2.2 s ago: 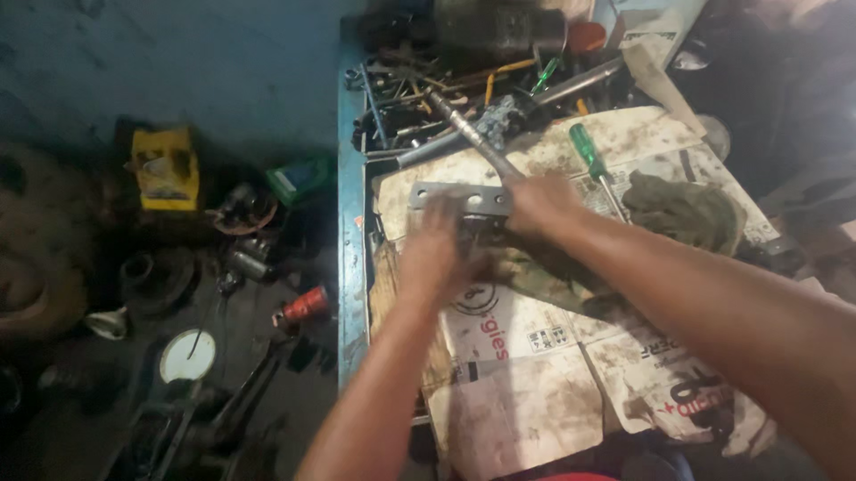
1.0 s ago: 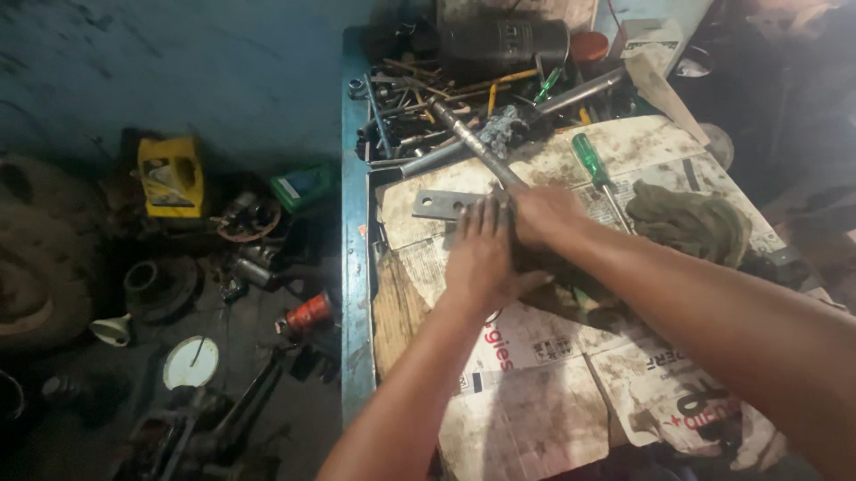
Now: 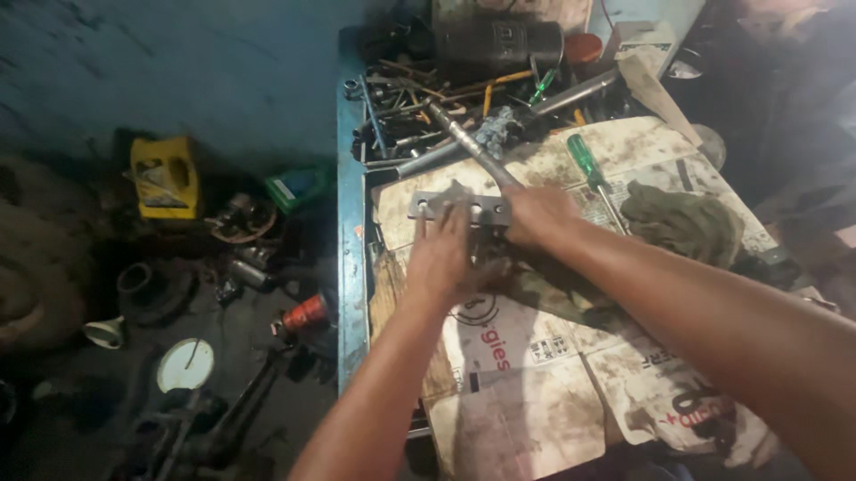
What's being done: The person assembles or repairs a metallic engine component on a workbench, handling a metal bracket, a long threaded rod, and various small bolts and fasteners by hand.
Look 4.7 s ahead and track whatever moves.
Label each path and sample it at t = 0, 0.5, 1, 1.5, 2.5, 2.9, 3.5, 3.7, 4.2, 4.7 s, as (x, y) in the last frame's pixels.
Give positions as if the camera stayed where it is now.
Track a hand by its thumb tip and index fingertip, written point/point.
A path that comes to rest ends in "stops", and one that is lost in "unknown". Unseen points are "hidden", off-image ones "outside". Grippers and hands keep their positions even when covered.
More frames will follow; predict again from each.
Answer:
grey metal bracket with holes: (463, 210) (463, 210) (464, 208) (461, 208) (453, 219) (437, 222) (424, 213) stops
left hand: (506, 270)/(462, 192) (481, 246)/(458, 202) (488, 251)/(446, 201) (499, 262)/(445, 202) (477, 286)/(449, 210) (415, 231)/(405, 191) (448, 244)/(426, 187) (439, 276)/(422, 206) (449, 284)/(429, 212) (446, 261)/(409, 196)
right hand: (520, 228)/(517, 203) (518, 232)/(515, 202) (513, 231)/(511, 202) (513, 231)/(512, 202) (499, 248)/(500, 210) (481, 246)/(475, 212) (466, 246)/(475, 216) (464, 236)/(471, 210) (476, 244)/(478, 211) (464, 242)/(474, 218)

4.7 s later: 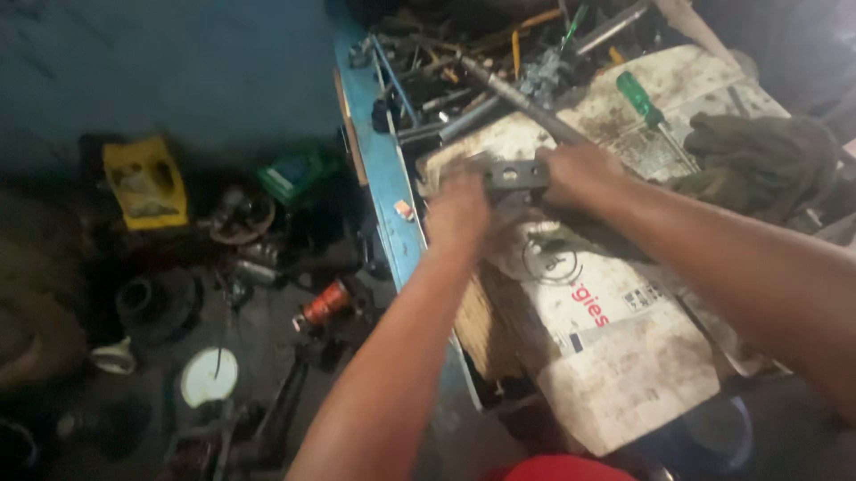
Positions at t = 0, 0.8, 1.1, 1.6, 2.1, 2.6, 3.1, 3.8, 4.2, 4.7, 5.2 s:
left hand: (535, 218)/(477, 157) (546, 227)/(491, 169) (500, 229)/(455, 162) (517, 219)/(463, 170) (506, 225)/(456, 174) (509, 221)/(481, 169) (526, 223)/(500, 168) (510, 218)/(485, 161) (544, 240)/(514, 174) (548, 254)/(507, 184) (563, 239)/(520, 166)

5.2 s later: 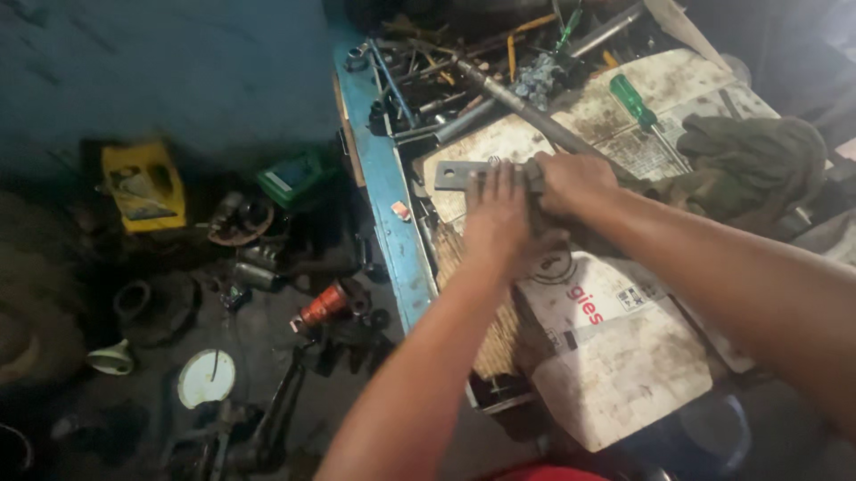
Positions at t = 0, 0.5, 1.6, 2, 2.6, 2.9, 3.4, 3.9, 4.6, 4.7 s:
left hand: (559, 241)/(516, 169) (558, 251)/(510, 179) (517, 215)/(472, 158) (532, 242)/(494, 173) (507, 234)/(452, 183) (561, 252)/(515, 180) (528, 221)/(488, 166) (530, 220)/(485, 155) (516, 215)/(472, 165) (542, 233)/(503, 172)

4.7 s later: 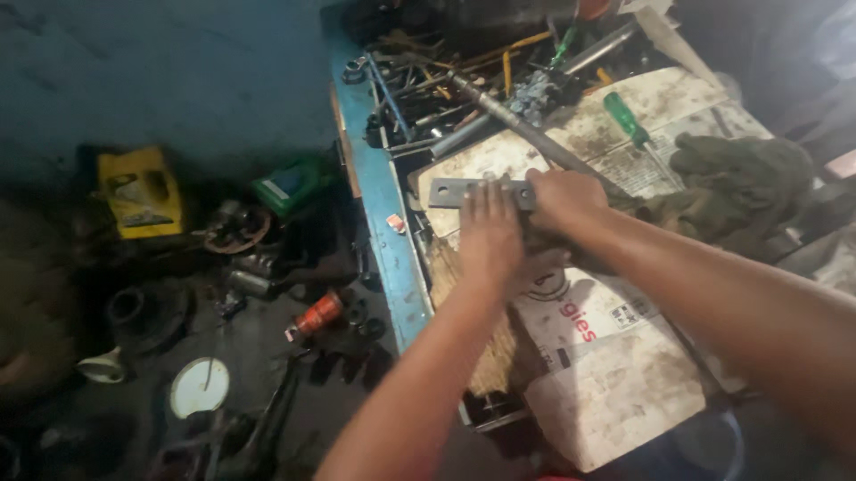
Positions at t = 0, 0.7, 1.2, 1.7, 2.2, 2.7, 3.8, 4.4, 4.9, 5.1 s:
grey metal bracket with holes: (483, 195) (487, 195) (489, 195) (489, 195) (486, 193) (487, 194) (500, 195) (500, 204) (505, 196) (501, 196)
left hand: (534, 246)/(496, 185) (502, 244)/(468, 185) (485, 245)/(462, 185) (518, 243)/(472, 181) (507, 232)/(456, 173) (517, 228)/(478, 172) (475, 238)/(461, 196) (477, 233)/(461, 207) (476, 232)/(456, 200) (480, 229)/(459, 199)
right hand: (539, 215)/(536, 189) (539, 216)/(537, 192) (535, 222)/(539, 191) (542, 221)/(541, 194) (537, 214)/(533, 189) (537, 215)/(537, 193) (507, 243)/(508, 177) (517, 234)/(538, 171) (491, 269)/(476, 209) (527, 231)/(530, 167)

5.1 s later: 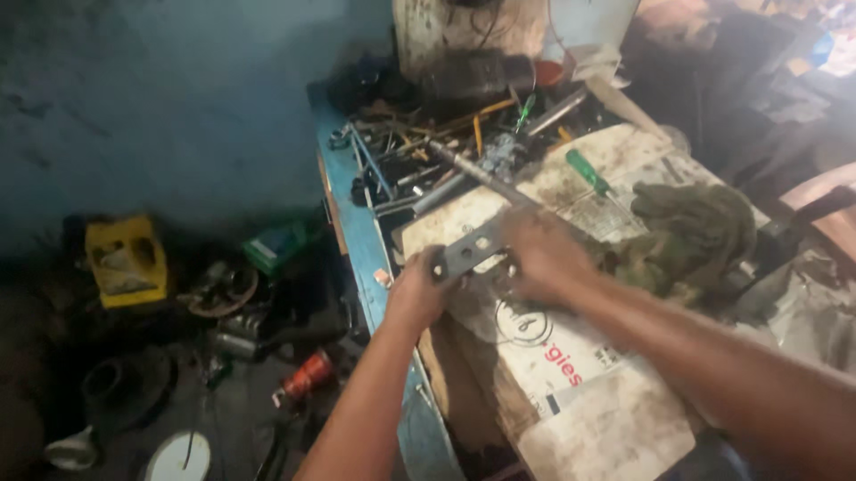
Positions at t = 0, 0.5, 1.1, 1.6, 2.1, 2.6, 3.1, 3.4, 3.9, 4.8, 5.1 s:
grey metal bracket with holes: (477, 247) (479, 238) (485, 236) (475, 233) (479, 237) (484, 234) (484, 234) (483, 226) (486, 231) stops
left hand: (460, 279)/(438, 251) (461, 272)/(440, 238) (456, 271)/(438, 239) (472, 281)/(457, 229) (484, 290)/(465, 227) (474, 268)/(461, 222) (487, 269)/(462, 221) (485, 274)/(461, 224) (505, 289)/(462, 222) (507, 279)/(466, 218) (500, 287)/(464, 221)
right hand: (504, 279)/(502, 219) (508, 259)/(510, 196) (476, 303)/(459, 242) (496, 258)/(498, 203) (501, 274)/(494, 217) (527, 259)/(515, 200) (523, 264)/(515, 204) (519, 266)/(504, 202) (526, 255)/(509, 197) (509, 269)/(498, 214) (512, 269)/(499, 206)

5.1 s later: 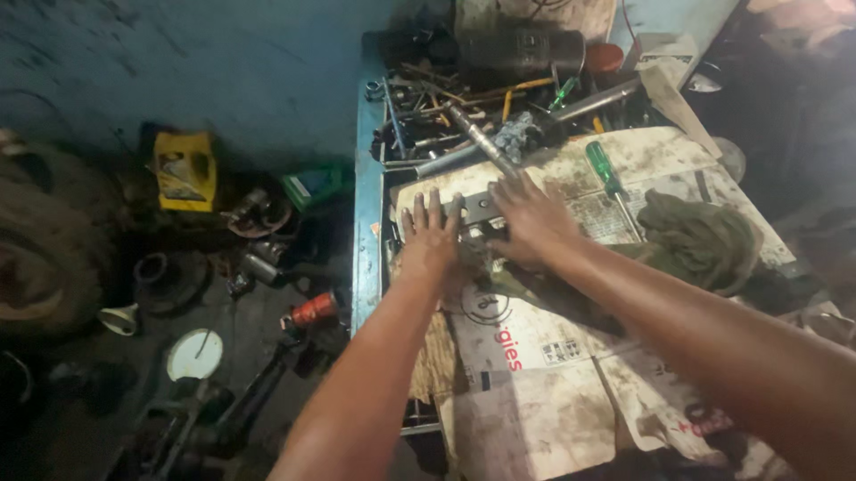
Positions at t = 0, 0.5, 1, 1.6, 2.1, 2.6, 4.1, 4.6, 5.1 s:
left hand: (479, 266)/(458, 192) (463, 243)/(461, 198) (478, 275)/(456, 200) (477, 279)/(457, 204) (482, 277)/(456, 198) (470, 257)/(458, 188) (472, 279)/(449, 209) (478, 266)/(462, 201) (487, 270)/(458, 196)
right hand: (490, 250)/(494, 184) (485, 256)/(487, 188) (479, 259)/(488, 195) (495, 269)/(494, 202) (491, 257)/(500, 190) (489, 276)/(487, 208) (487, 244)/(482, 181) (491, 248)/(490, 180) (489, 260)/(488, 195)

